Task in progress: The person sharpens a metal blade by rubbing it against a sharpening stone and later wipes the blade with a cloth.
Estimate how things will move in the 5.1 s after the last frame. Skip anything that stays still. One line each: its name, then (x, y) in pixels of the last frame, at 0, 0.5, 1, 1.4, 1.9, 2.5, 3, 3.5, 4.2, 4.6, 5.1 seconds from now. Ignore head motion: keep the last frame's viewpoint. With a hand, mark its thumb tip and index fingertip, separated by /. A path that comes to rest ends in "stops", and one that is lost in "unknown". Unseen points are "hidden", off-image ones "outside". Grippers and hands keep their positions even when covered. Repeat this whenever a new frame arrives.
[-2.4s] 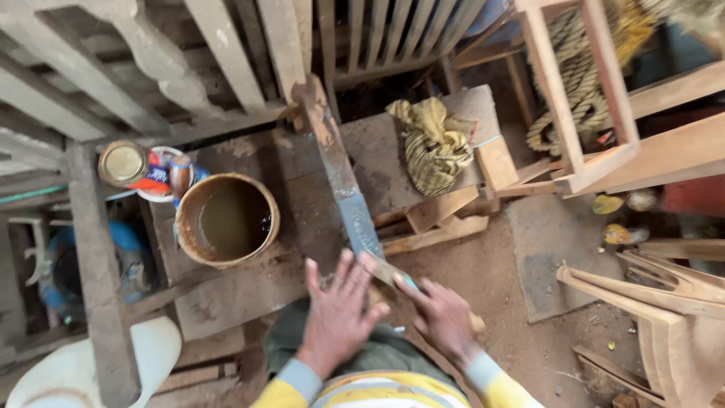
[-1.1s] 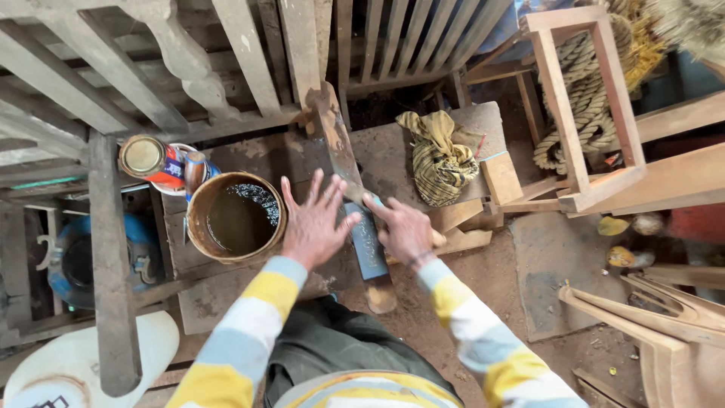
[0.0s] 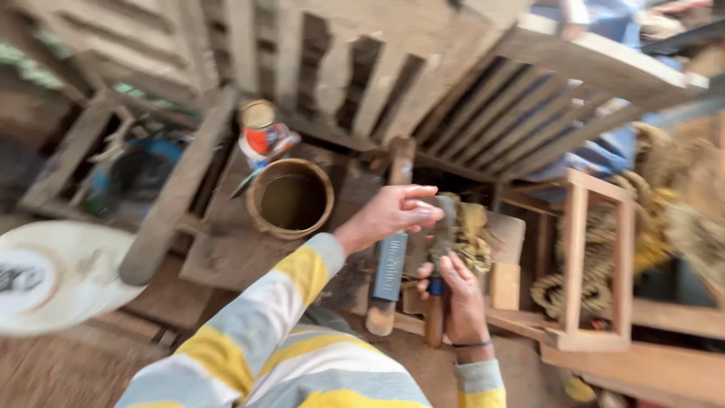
wooden-handled chisel: (438, 270) (456, 284) (465, 332) (456, 335) (431, 325) (436, 316) (435, 279) (425, 268) (414, 314) (417, 302) (418, 292)
left hand: (432, 214)/(436, 192) (452, 222)/(456, 220) (475, 268)/(471, 269) (464, 269)/(457, 278) (406, 296)/(421, 276) (402, 312)/(414, 286) (410, 262)/(417, 246) (401, 254)/(408, 240) (391, 301)/(398, 282) (389, 289)/(396, 269) (388, 278)/(397, 263)
right hand: (443, 259)/(433, 252) (454, 281)/(454, 261) (451, 333)/(480, 307) (446, 341)/(473, 317) (425, 333)/(424, 306) (426, 319)/(424, 295) (427, 292)/(428, 263) (417, 287)/(415, 260) (411, 338)/(404, 302) (414, 318)/(405, 288) (412, 305)/(409, 279)

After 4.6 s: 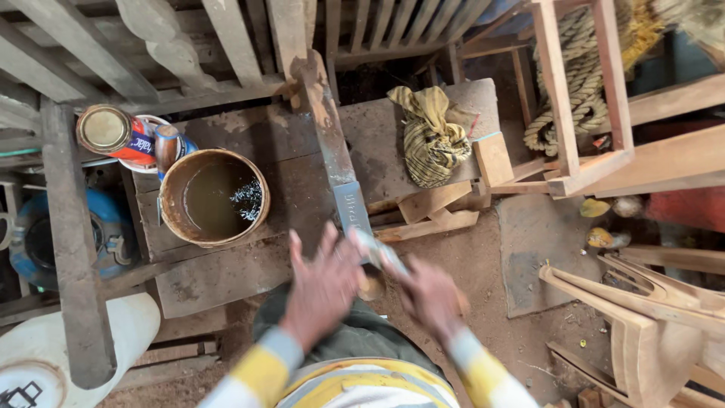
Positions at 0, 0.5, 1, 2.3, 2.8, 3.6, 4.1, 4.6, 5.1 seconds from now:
wooden-handled chisel: (401, 270) (397, 261) (394, 257) (390, 209) (384, 210) (399, 276) (406, 273) (404, 263) (394, 238)
left hand: (362, 274)/(362, 244) (354, 264)/(359, 237) (350, 264)/(354, 234) (350, 214)/(352, 187) (342, 216)/(344, 195) (362, 285)/(361, 252) (367, 277)/(369, 248) (367, 282)/(362, 253) (354, 250)/(354, 228)
right hand: (406, 284)/(383, 259) (397, 275)/(381, 251) (397, 273)/(376, 246) (395, 229)/(380, 205) (391, 232)/(374, 211) (405, 296)/(385, 265) (411, 294)/(395, 262) (402, 280)/(391, 257) (395, 260)/(382, 231)

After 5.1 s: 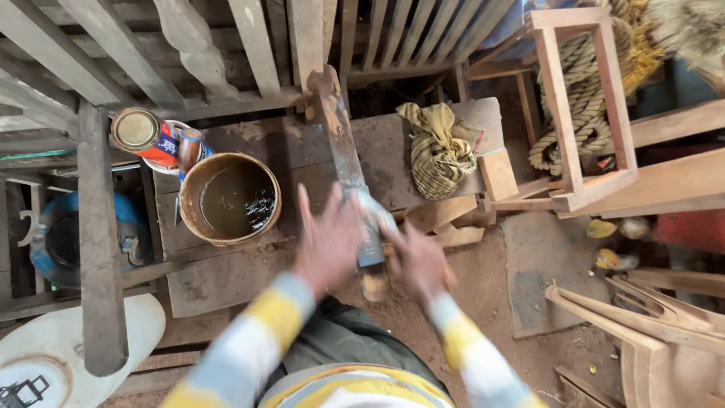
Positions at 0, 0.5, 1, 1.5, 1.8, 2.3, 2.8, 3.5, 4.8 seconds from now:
wooden-handled chisel: (393, 232) (385, 214) (382, 205) (388, 207) (403, 254) (402, 257) (395, 262) (414, 266) (382, 207)
left hand: (355, 242)/(356, 222) (355, 218)/(352, 197) (353, 200)/(348, 177) (361, 202)/(355, 179) (374, 271)/(369, 248) (373, 270)/(367, 242) (364, 266)/(358, 238) (350, 251)/(349, 212) (353, 203)/(347, 177)
right hand: (394, 255)/(382, 225) (389, 231)/(373, 209) (385, 226)/(370, 194) (390, 227)/(375, 200) (412, 278)/(397, 254) (407, 277)/(392, 252) (397, 277)/(382, 252) (409, 256)/(399, 260) (383, 220)/(365, 193)

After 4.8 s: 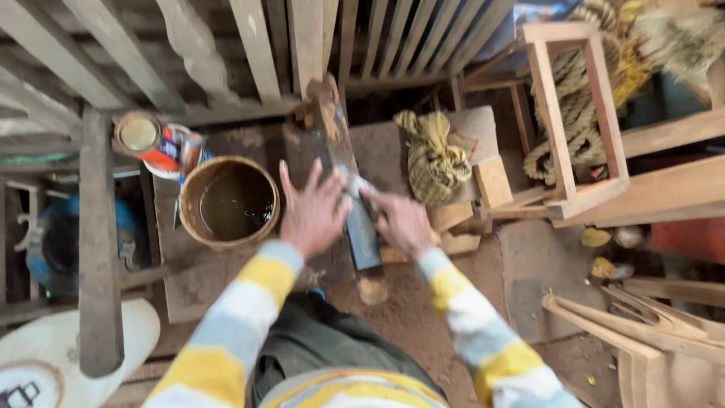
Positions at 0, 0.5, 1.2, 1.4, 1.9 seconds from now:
wooden-handled chisel: (379, 204) (378, 197) (411, 291) (399, 222) (400, 220)
left hand: (352, 200)/(345, 174) (353, 194)/(345, 168) (384, 298)/(376, 278) (368, 232)/(364, 207) (365, 231)/(365, 207)
right hand: (380, 217)/(364, 190) (383, 210)/(365, 186) (418, 309)/(396, 280) (398, 235)/(396, 229) (401, 239)/(390, 221)

